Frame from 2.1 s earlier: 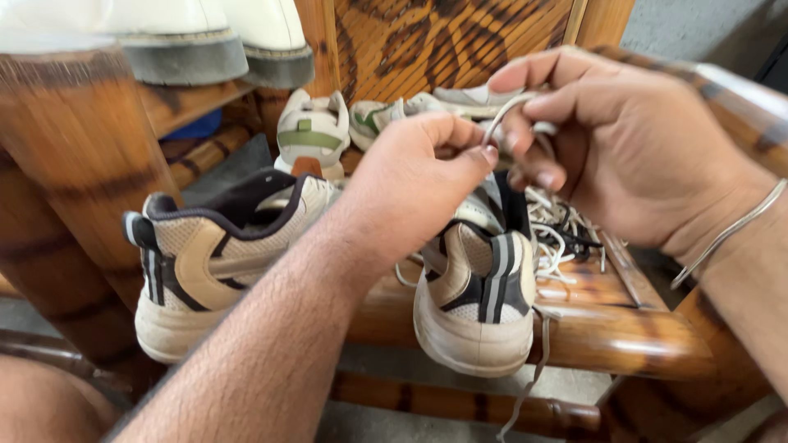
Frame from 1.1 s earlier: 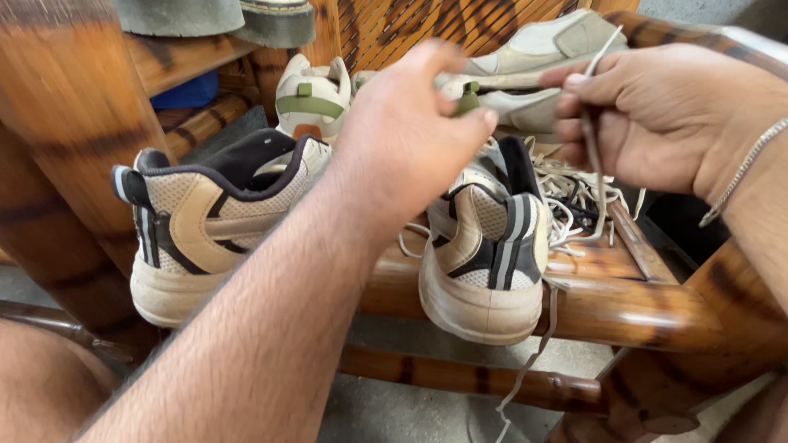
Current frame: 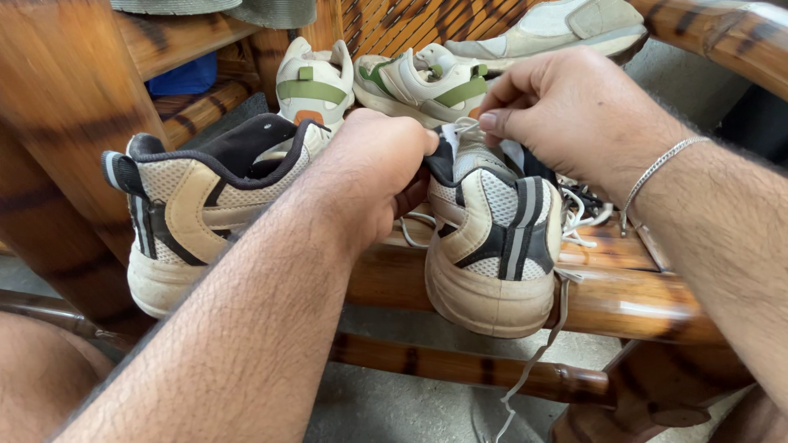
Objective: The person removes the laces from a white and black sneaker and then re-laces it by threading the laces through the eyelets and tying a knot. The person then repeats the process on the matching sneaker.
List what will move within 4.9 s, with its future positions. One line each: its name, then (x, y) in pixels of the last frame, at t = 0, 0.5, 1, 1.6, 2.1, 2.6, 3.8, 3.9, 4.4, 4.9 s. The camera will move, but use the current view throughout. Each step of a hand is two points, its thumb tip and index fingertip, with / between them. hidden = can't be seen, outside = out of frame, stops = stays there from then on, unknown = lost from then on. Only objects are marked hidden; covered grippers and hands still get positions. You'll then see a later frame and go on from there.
white and black sneaker: (490, 224) (493, 233) (489, 228) (488, 220) (501, 218) (508, 201) (516, 206) (518, 207) (515, 204) (528, 215)
white shoelace: (470, 126) (465, 132) (475, 129) (449, 126) (439, 130) (395, 59) (417, 105) (418, 94) (412, 80) (496, 64)
left hand: (436, 129)/(434, 140) (441, 124)/(442, 134) (431, 118)/(442, 125) (379, 104)/(391, 105) (408, 124)/(411, 154) outside (370, 77)/(394, 88) (359, 51)/(398, 54) outside/(400, 21) (494, 109)/(516, 121)
right hand: (481, 125)/(480, 118) (467, 131)/(475, 126) (467, 149)/(467, 128) (507, 138)/(562, 134) (535, 127)/(552, 152) (552, 120)/(561, 148) (544, 122)/(558, 147) (545, 122)/(557, 145) (534, 111)/(552, 127) (514, 59)/(491, 77)

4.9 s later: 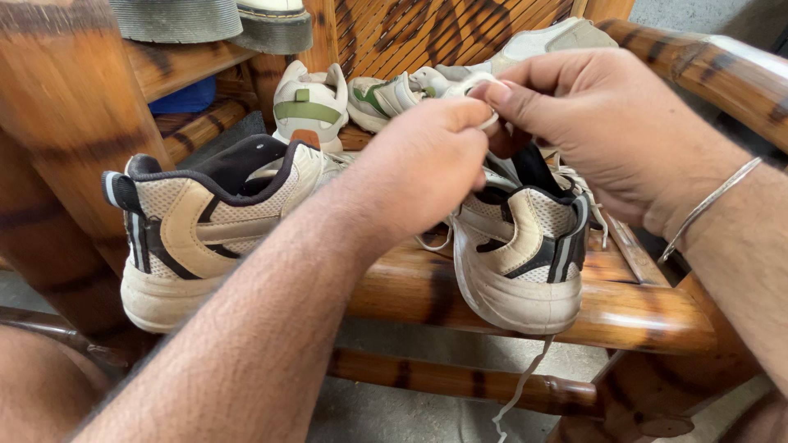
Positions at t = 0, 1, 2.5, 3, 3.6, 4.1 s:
white shoelace: (480, 92) (477, 114) (505, 178) (499, 185) (502, 184) hidden
left hand: (478, 134)/(500, 144) (463, 114)/(458, 112) (504, 150)/(480, 126) (487, 149)/(491, 140) (489, 140)/(489, 134) (492, 147)/(489, 132)
right hand: (496, 88)/(475, 104) (496, 116)/(493, 95) (532, 139)/(531, 154) (534, 142)/(523, 153) (529, 147)/(527, 156) (528, 134)/(521, 148)

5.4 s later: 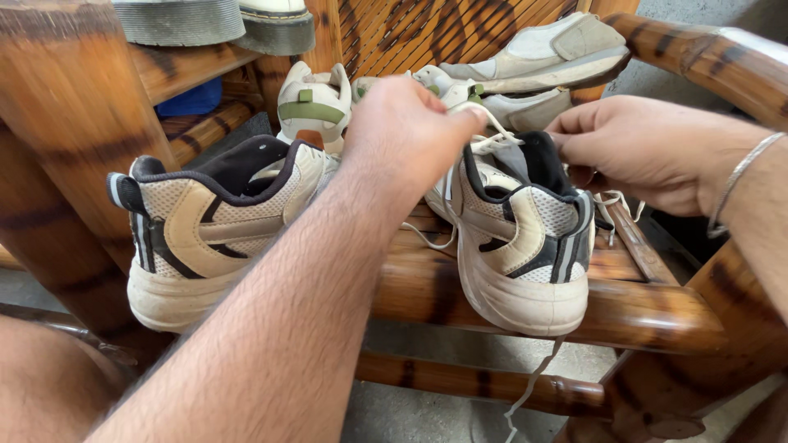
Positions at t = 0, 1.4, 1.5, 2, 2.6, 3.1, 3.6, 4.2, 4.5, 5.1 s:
white shoelace: (492, 126) (472, 134) (473, 135) (473, 134) (538, 134) (483, 143) (433, 122) (408, 110) (438, 137) (442, 101)
left hand: (481, 119)/(438, 126) (403, 90)/(404, 122) (388, 80)/(394, 105) (501, 143)/(450, 158) (465, 135)/(435, 148) (377, 103)/(391, 88) (374, 62)/(352, 62) outside (466, 37)/(467, 36) (462, 41)/(490, 71)
right hand: (533, 139)/(533, 162) (701, 154)/(672, 156) (698, 160)/(670, 158) (527, 139)/(520, 158) (553, 117)/(537, 139) (588, 98)/(580, 93) (617, 68)/(597, 73) (621, 111)/(605, 96) (585, 41)/(556, 49) (515, 28)/(485, 44)

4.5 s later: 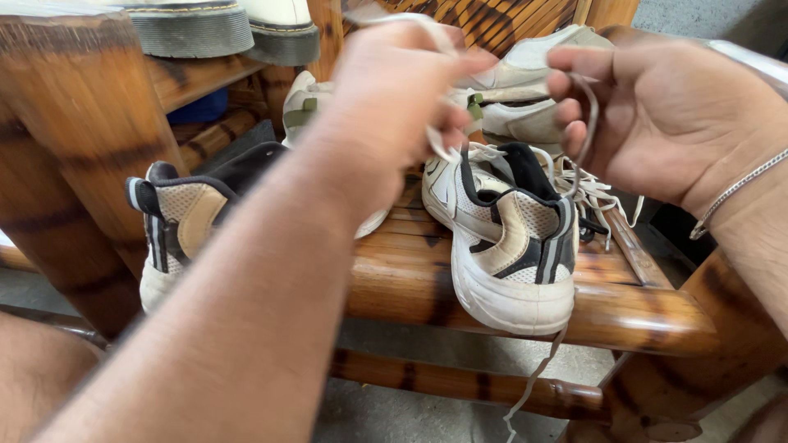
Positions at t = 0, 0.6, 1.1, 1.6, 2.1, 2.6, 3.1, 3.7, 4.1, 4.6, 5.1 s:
white and black sneaker: (502, 229) (502, 229) (503, 224) (486, 120) (489, 138) (492, 150) (487, 144) (509, 185) (471, 238) (469, 240) (481, 220)
white shoelace: (443, 145) (446, 111) (476, 102) (501, 55) (496, 54) (509, 69) (509, 55) (564, 93) (480, 159) (460, 169) (454, 140)
left hand: (470, 51)/(471, 50) (466, 56)/(493, 83) (493, 51)/(512, 60) (445, 64)/(414, 49) (487, 97)/(400, 9) (499, 120)/(429, 13) (493, 116)/(428, 12) (500, 44)/(510, 61) (477, 119)/(459, 147) (422, 117)/(429, 152) (398, 97)/(402, 140)
right hand: (585, 54)/(557, 62) (516, 44)/(488, 58) (503, 154)/(524, 195) (537, 108)/(536, 110) (551, 20)/(520, 25) (543, 35)/(559, 45) (541, 25)/(532, 17) (536, 52)/(539, 55) (492, 129)/(489, 136) (478, 134)/(476, 134) (496, 103)/(490, 113)

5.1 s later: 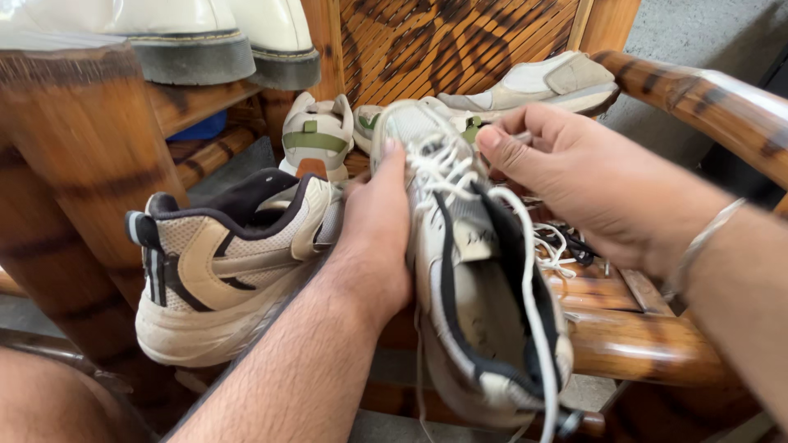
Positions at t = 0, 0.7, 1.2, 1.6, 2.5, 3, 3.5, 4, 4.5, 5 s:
white and black sneaker: (474, 252) (492, 296) (499, 294) (494, 304) (504, 302) (507, 300) (506, 301) (502, 299) (503, 296) (509, 298)
white shoelace: (446, 175) (481, 196) (486, 201) (483, 207) (485, 200) (479, 202) (476, 199) (474, 202) (470, 195) (468, 195)
left hand: (391, 135)/(395, 173) (434, 203)/(418, 219) (443, 203)/(454, 183) (441, 200)/(441, 199) (449, 192)/(440, 191) (442, 193)/(434, 188) (441, 190)/(434, 185) (446, 206)/(445, 199) (431, 181)/(424, 179) (424, 182)/(427, 183)
right hand: (486, 142)/(480, 150) (481, 212)/(479, 199) (482, 209)/(481, 202) (482, 213)/(490, 208) (490, 201)/(502, 197) (480, 212)/(486, 206) (485, 202)/(498, 196) (474, 214)/(475, 210) (487, 186)/(493, 192) (479, 191)/(486, 201)

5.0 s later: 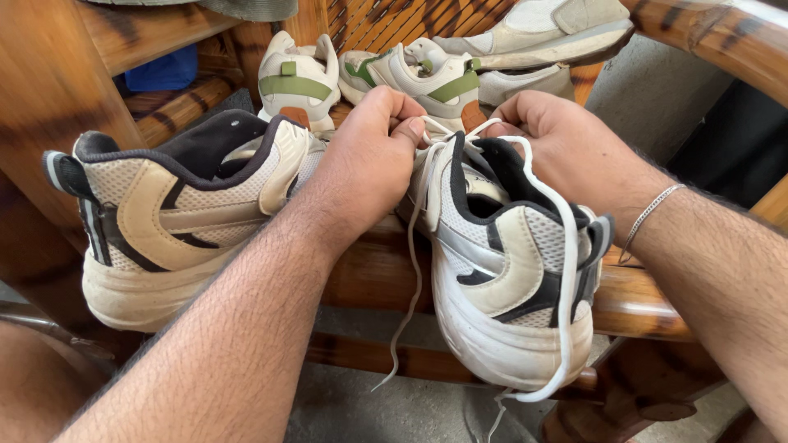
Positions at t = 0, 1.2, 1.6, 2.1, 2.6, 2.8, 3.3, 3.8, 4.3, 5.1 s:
white and black sneaker: (505, 249) (493, 240) stops
white shoelace: (465, 135) (474, 131) (470, 133) (473, 132) (468, 136) (470, 132) (470, 132) (479, 127) (486, 134) (582, 88)
left hand: (417, 120)/(420, 122) (433, 115)/(433, 117) (434, 154)/(441, 149) (434, 135)/(442, 136) (432, 150)/(438, 145) (425, 130)/(427, 137) (418, 145)/(425, 153) (412, 137)/(418, 154) (408, 102)/(414, 115) (516, 53)/(474, 104)
right hand: (478, 130)/(485, 143) (488, 126)/(485, 137) (480, 146)/(470, 152) (486, 129)/(484, 141) (485, 145)/(475, 149) (490, 129)/(482, 143) (512, 155)/(501, 123) (520, 119)/(509, 120) (547, 125)/(520, 129) (529, 74)/(527, 94)

